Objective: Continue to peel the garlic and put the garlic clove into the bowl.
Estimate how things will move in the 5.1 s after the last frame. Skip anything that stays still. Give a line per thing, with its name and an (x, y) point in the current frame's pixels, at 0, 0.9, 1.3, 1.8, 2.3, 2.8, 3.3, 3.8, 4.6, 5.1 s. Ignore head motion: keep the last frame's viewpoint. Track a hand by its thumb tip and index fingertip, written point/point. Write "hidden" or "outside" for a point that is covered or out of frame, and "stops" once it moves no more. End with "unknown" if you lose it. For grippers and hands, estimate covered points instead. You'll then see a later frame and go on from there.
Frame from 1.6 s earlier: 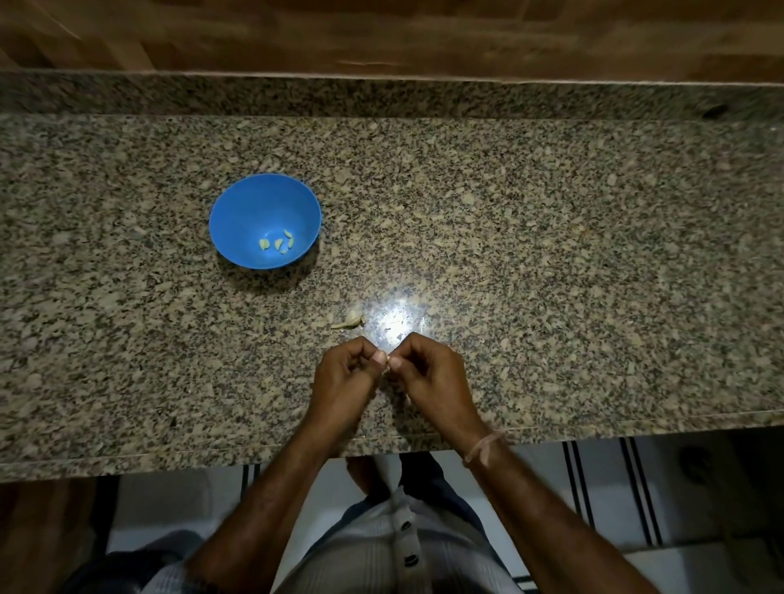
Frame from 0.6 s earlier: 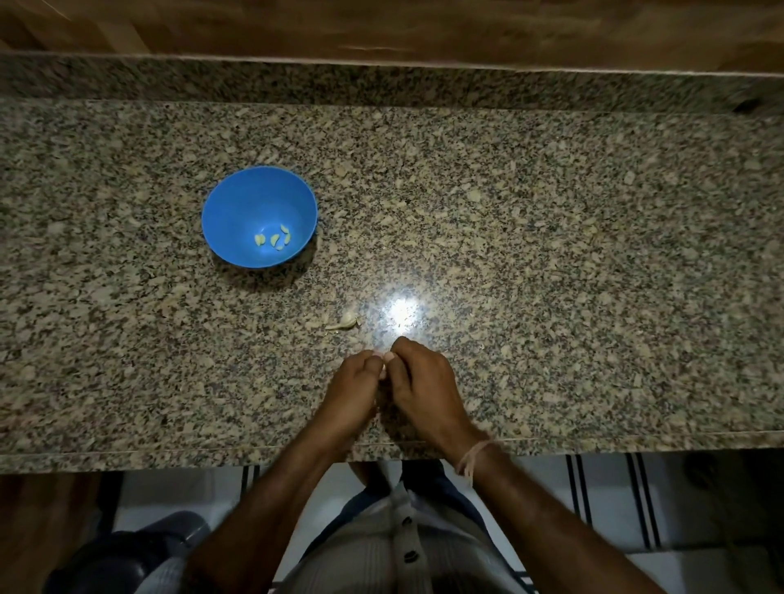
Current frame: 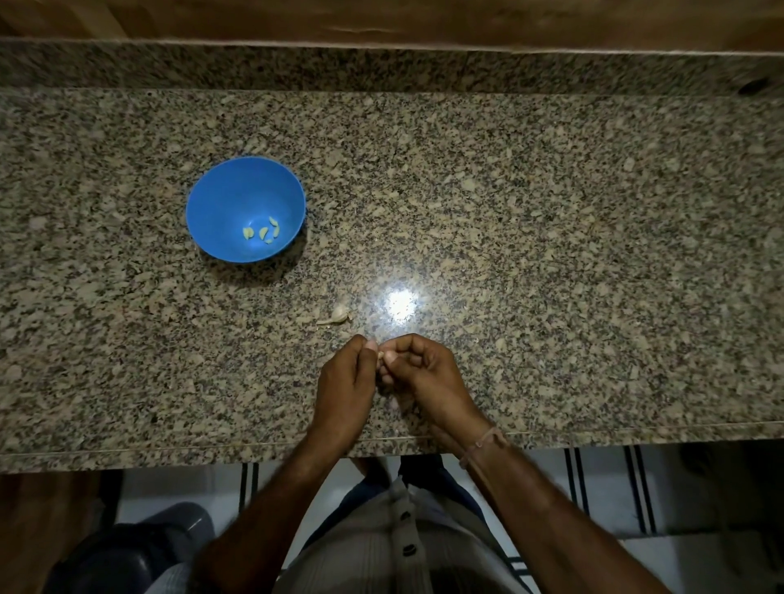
small garlic clove: (380, 355) (388, 358) (391, 359) (381, 355) (386, 355) (396, 347) (393, 348) (386, 347) (393, 344) (386, 352)
left hand: (370, 343)/(374, 369) (383, 357)/(390, 354) (392, 358)/(396, 366) (378, 356)/(382, 365) (380, 353)/(387, 359) (377, 342)/(378, 363) (384, 346)/(386, 344) (378, 350)/(382, 345) (373, 348)/(376, 363) (381, 351)/(390, 358)
right hand: (386, 356)/(380, 355) (391, 361)/(385, 359) (398, 354)/(396, 366) (395, 357)/(383, 345) (392, 355)/(387, 352) (400, 348)/(392, 348) (395, 346)/(392, 349) (388, 351)/(387, 347) (400, 346)/(398, 341) (396, 350)/(395, 348)

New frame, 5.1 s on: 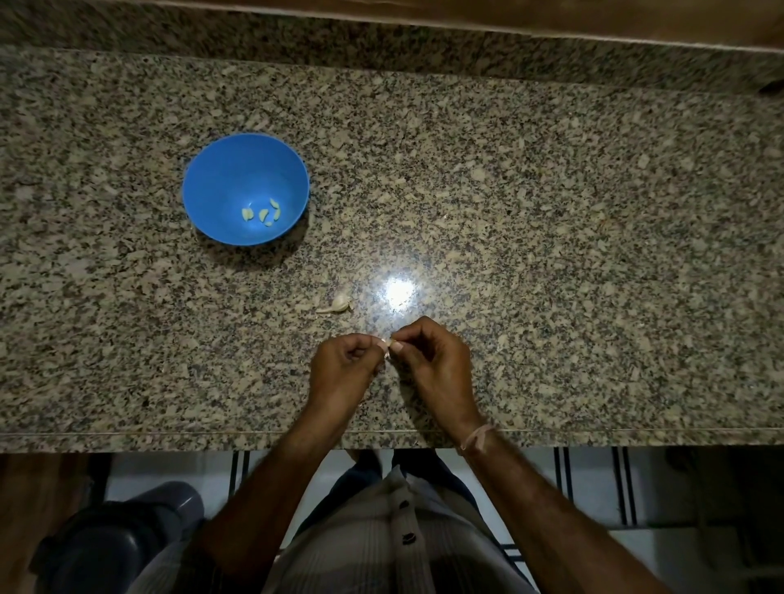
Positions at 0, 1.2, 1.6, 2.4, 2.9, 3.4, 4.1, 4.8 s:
left hand: (382, 343)/(390, 350) (380, 344)/(385, 348) (385, 346)/(390, 348) (357, 338)/(376, 337) (384, 338)/(386, 343) (378, 351)/(384, 351) (379, 339)/(389, 343) (380, 342)/(386, 341)

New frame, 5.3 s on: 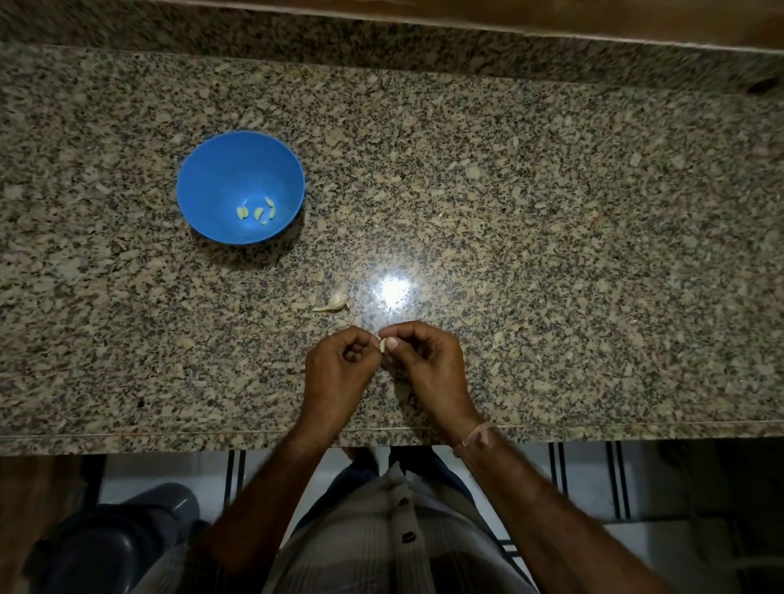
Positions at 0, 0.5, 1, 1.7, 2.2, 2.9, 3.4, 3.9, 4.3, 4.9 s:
small garlic clove: (383, 345) (382, 342) (382, 335) (384, 340) (394, 331) (388, 335) stops
left hand: (378, 345)/(382, 350) (376, 343)/(379, 337) (374, 336)/(377, 329) (379, 339)/(381, 336) (360, 342)/(375, 338) (382, 335)/(385, 330) (386, 338)/(390, 336) (382, 338)/(389, 339) (372, 335)/(377, 346) (386, 338)/(388, 333)

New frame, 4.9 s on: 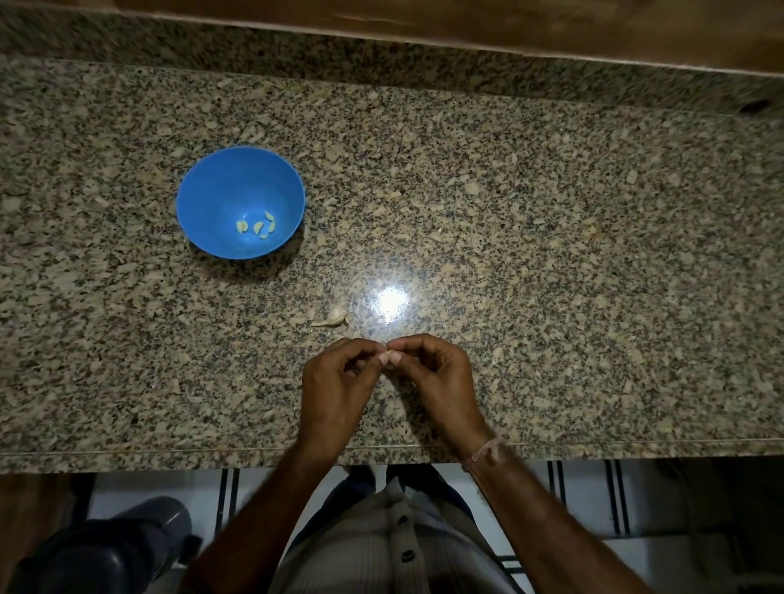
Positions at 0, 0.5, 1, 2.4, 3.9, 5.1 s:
small garlic clove: (388, 355) (389, 352) (393, 353) (386, 362) (394, 366) (407, 357)
left hand: (385, 354)/(388, 350) (373, 353)/(369, 359) (375, 355)/(380, 337) (379, 365)/(386, 371) (393, 369)/(397, 368) (361, 351)/(376, 353)
right hand: (393, 355)/(390, 348) (397, 354)/(395, 348) (399, 353)/(397, 353) (392, 361)/(389, 354) (401, 366)/(398, 360) (414, 355)/(404, 349)

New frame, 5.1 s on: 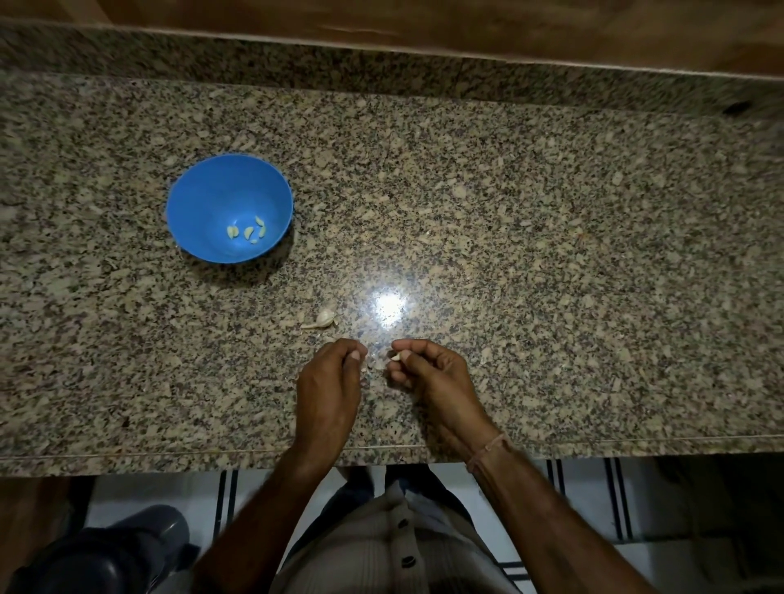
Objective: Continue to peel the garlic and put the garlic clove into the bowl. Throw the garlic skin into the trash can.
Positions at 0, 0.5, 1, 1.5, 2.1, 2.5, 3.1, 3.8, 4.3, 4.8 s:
papery garlic skin: hidden hidden hidden hidden (356, 367) (344, 377) (299, 406) outside outside hidden
left hand: (349, 352)/(364, 354) (358, 360)/(366, 343) (312, 369)/(305, 350) (379, 369)/(383, 363) (355, 366)/(361, 372) (342, 378)/(346, 382) (297, 405)/(301, 410) outside outside outside
right hand: (402, 356)/(392, 350) (386, 363)/(385, 359) (407, 372)/(403, 357) (443, 391)/(440, 374) (403, 364)/(388, 348) (399, 355)/(389, 336) (347, 385)/(345, 393) outside outside outside

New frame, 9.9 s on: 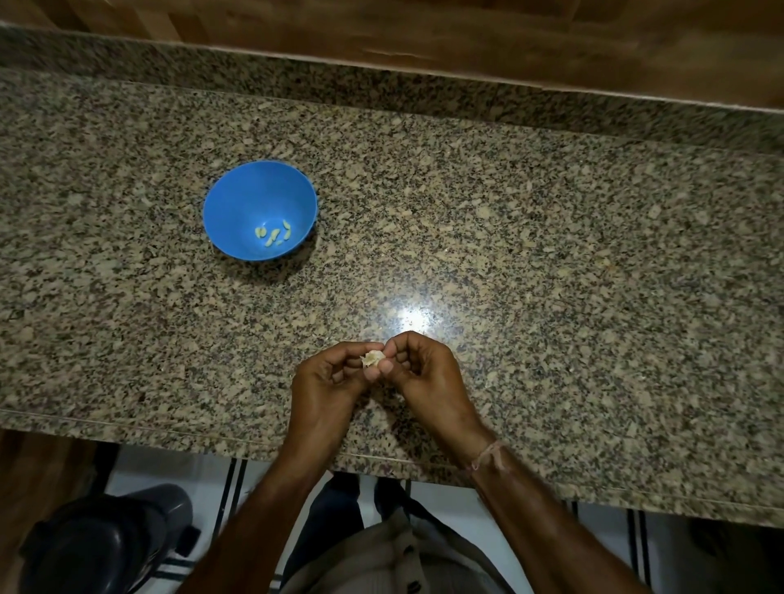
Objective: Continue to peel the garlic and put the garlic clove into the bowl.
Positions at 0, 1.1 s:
garlic bulb with stem: (374, 359) (353, 348)
left hand: (384, 368)/(381, 346) (355, 353)/(355, 338)
right hand: (379, 364)/(382, 361) (355, 353)/(358, 355)

